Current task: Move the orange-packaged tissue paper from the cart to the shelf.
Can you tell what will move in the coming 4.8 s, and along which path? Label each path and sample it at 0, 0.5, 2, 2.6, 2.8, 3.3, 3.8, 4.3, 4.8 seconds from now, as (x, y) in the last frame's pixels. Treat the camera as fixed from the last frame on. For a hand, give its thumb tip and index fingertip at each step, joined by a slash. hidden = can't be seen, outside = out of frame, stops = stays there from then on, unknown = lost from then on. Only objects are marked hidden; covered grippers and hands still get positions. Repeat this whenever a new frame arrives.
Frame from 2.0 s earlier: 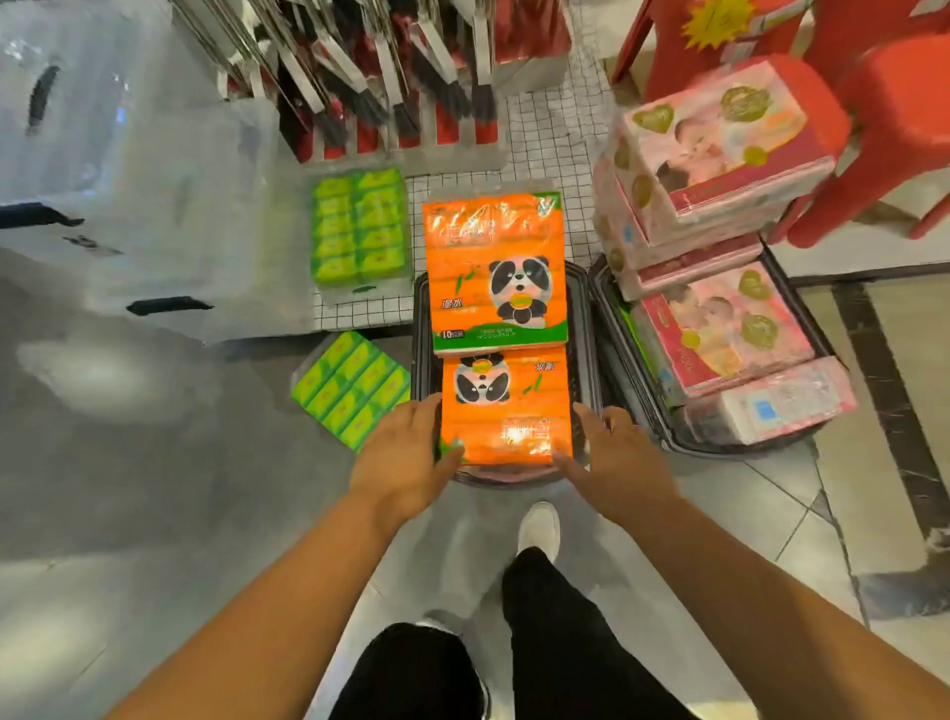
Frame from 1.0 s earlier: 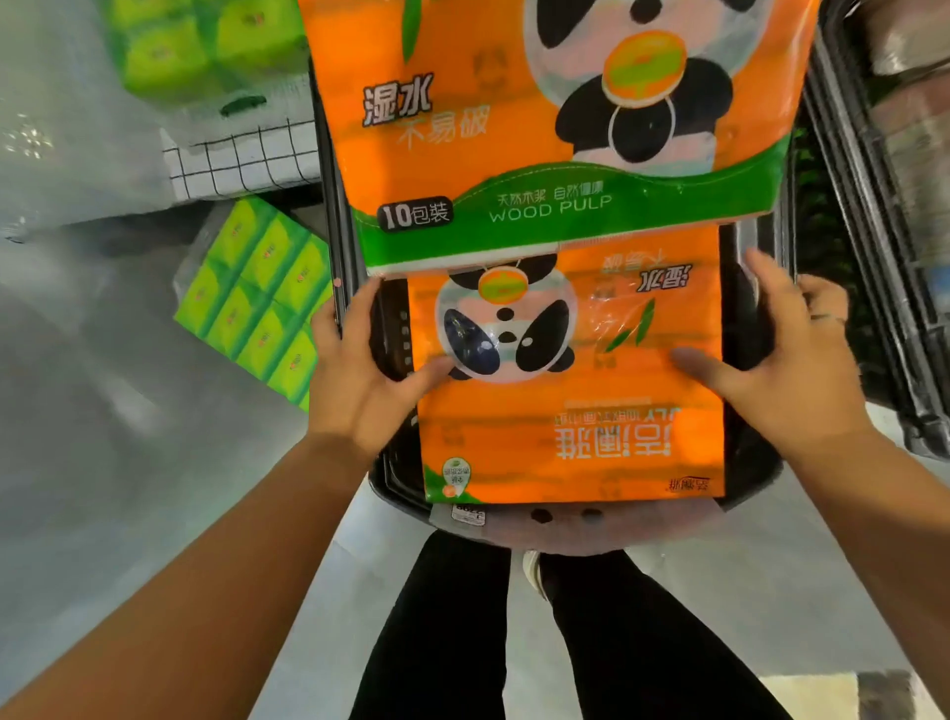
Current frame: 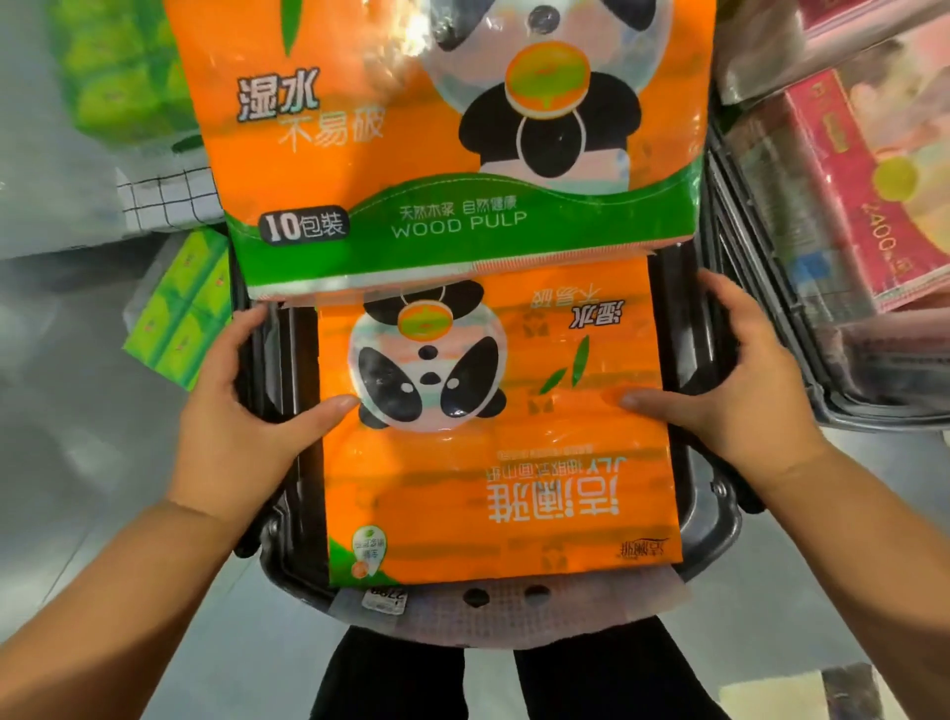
black basket of orange panda tissue packs: (487, 304) hidden hidden hidden hidden hidden outside outside outside
left hand: (353, 399)/(272, 305) outside unknown

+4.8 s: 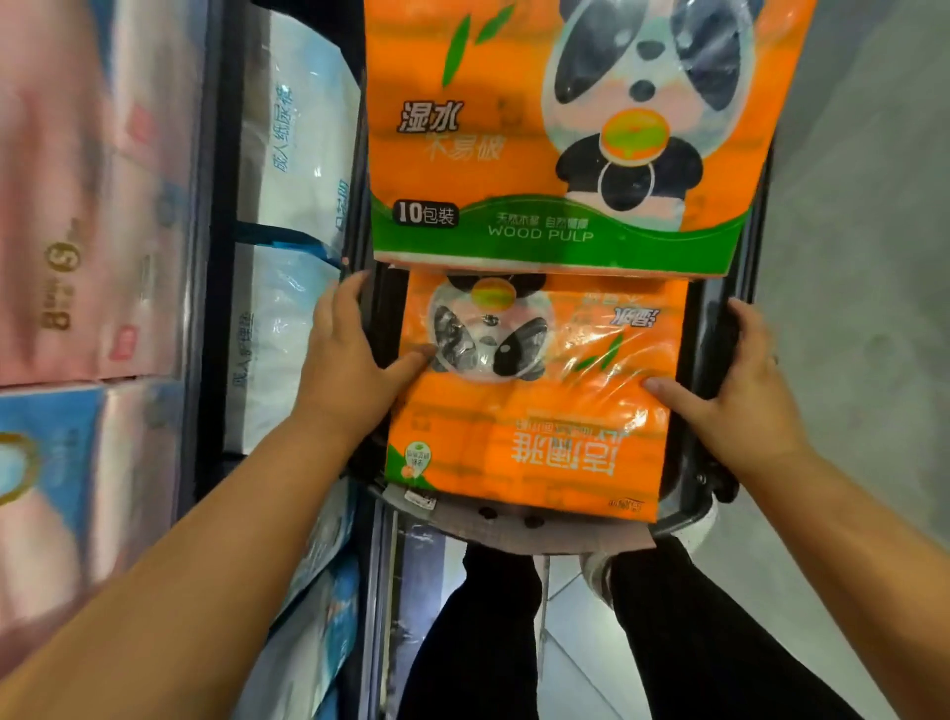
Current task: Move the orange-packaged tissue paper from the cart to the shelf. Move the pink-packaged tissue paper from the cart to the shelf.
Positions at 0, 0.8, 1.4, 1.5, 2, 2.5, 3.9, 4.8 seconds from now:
black basket of orange panda tissue packs: (552, 290) (549, 214) stops

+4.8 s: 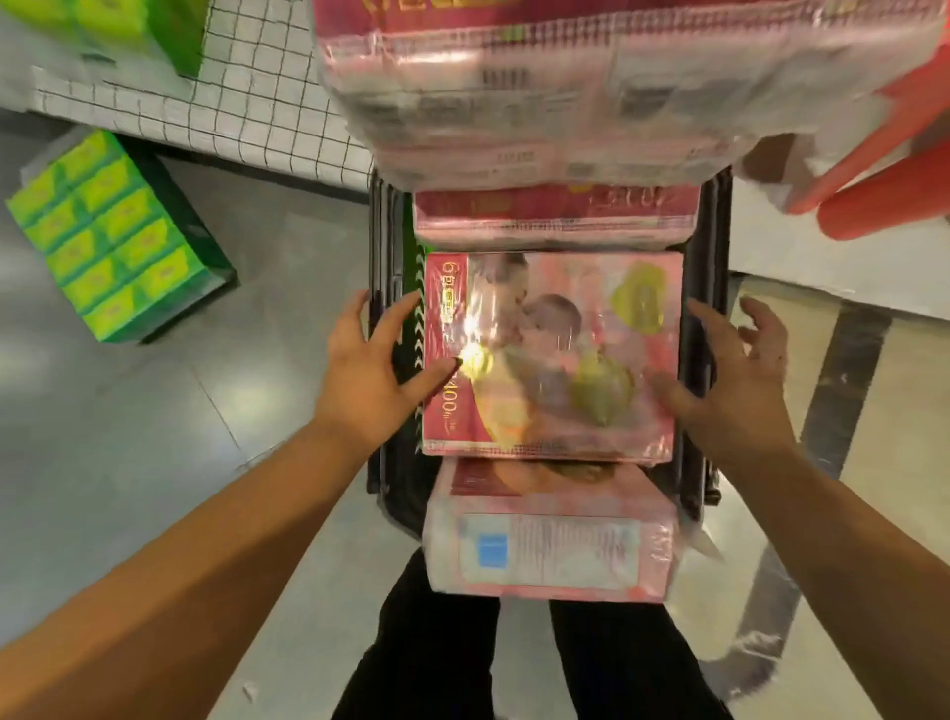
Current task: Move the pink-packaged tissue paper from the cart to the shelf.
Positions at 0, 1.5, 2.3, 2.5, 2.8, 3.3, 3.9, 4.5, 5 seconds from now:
black basket of pink tissue packs: (546, 349) (545, 357) (466, 438) (401, 541) outside hidden outside outside outside
pink tissue pack with red side stripe: (549, 160) (544, 191) hidden hidden hidden hidden hidden hidden hidden
left hand: (451, 358)/(411, 289) (437, 359)/(383, 279) outside unknown
right hand: (644, 360)/(686, 298) (646, 366)/(716, 287) outside unknown

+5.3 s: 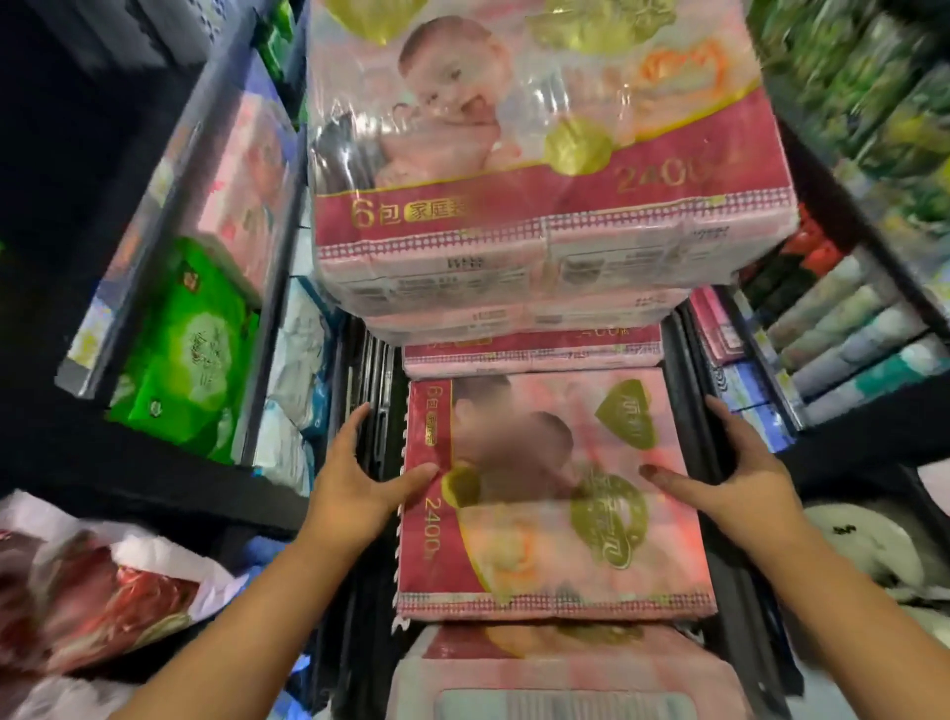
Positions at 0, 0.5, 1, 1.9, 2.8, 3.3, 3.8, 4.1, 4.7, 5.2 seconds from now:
black basket of pink tissue packs: (549, 490) (532, 227) (518, 134) (504, 178) (511, 200) stops
pink tissue pack with handle: (546, 134) outside outside (480, 86) (498, 120) (500, 120) (505, 110) (499, 87) stops
pink tissue pack with red side stripe: (527, 315) (509, 26) outside (479, 92) (497, 123) (496, 124) hidden hidden hidden hidden
left hand: (435, 454)/(370, 386) (460, 210)/(409, 194) (463, 117)/(424, 120) (468, 171)/(441, 173) (479, 196)/(458, 190) (478, 197)/(458, 190) (479, 188)/(456, 184) (480, 167)/(456, 164) (480, 95)/(458, 77) (486, 102)/(459, 91)
right hand: (647, 457)/(698, 378) (589, 205)/(634, 181) (564, 117)/(589, 89) (526, 173)/(539, 148) (538, 188)/(550, 178) (536, 193)/(550, 181) (537, 185)/(555, 182) (534, 155)/(555, 164) (529, 95)/(546, 84) (518, 101)/(542, 97)

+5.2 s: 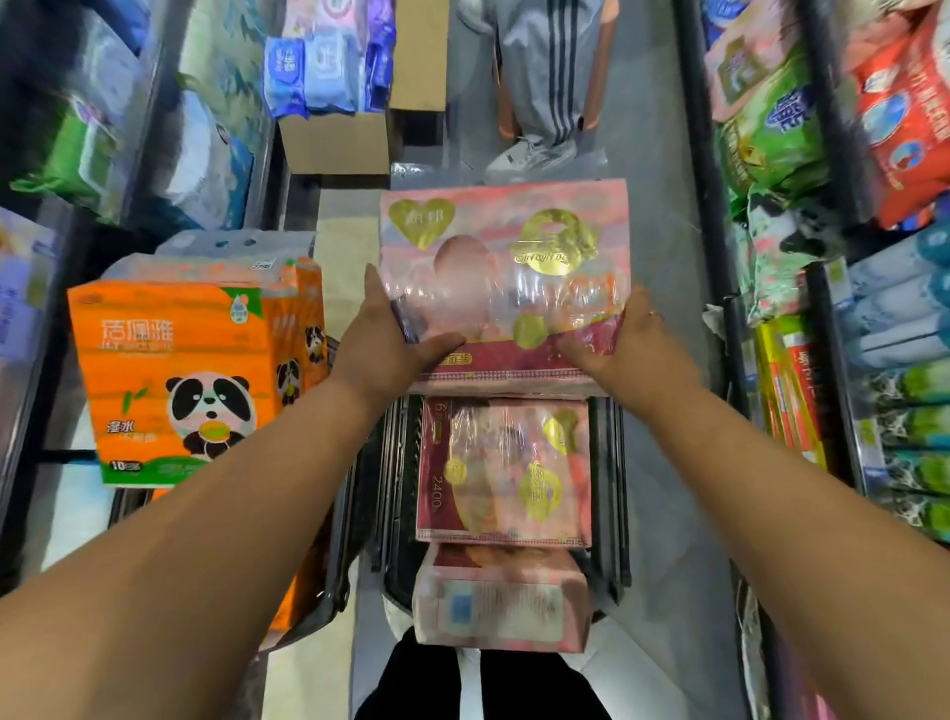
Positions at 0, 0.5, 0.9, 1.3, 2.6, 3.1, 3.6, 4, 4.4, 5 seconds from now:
pink tissue pack with handle: (505, 285) (420, 370) outside hidden hidden hidden hidden hidden hidden hidden
left hand: (462, 336)/(394, 265) (359, 455)/(288, 366) outside unknown
right hand: (555, 340)/(624, 298) (486, 460)/(565, 372) outside/(215, 646) unknown

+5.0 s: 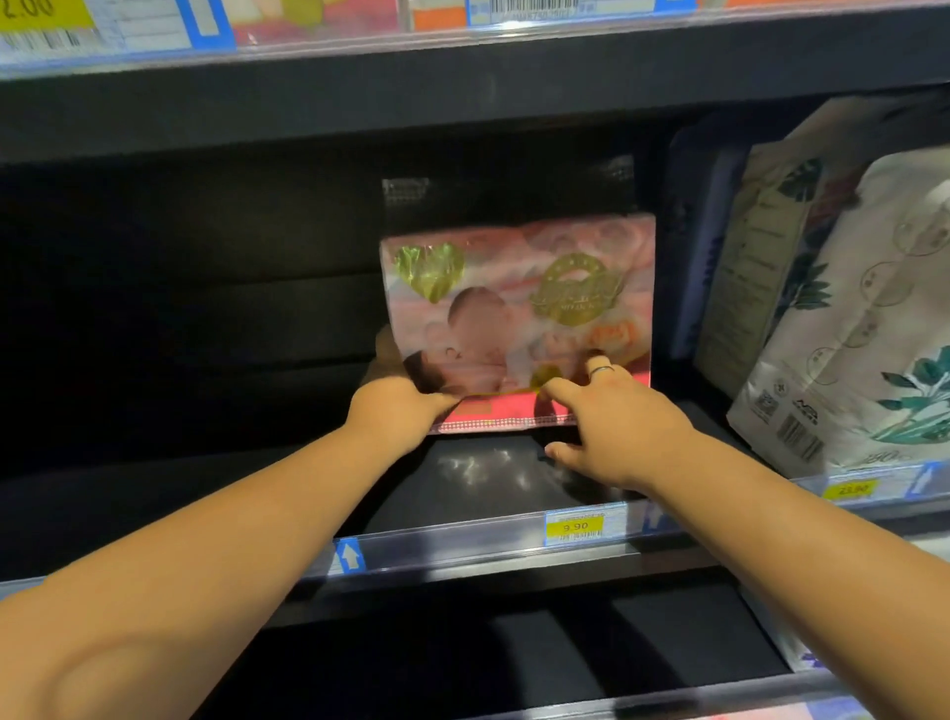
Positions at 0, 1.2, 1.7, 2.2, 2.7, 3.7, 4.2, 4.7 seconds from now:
pink tissue pack with handle: (520, 324) (551, 285) (555, 284) (547, 289) (547, 289) hidden hidden hidden
left hand: (460, 386)/(417, 354) (494, 339)/(462, 288) (482, 374)/(454, 298) (536, 469)/(511, 383) outside unknown
right hand: (542, 439)/(543, 379) (541, 379)/(546, 329) (545, 387)/(583, 347) (595, 469)/(650, 407) outside unknown

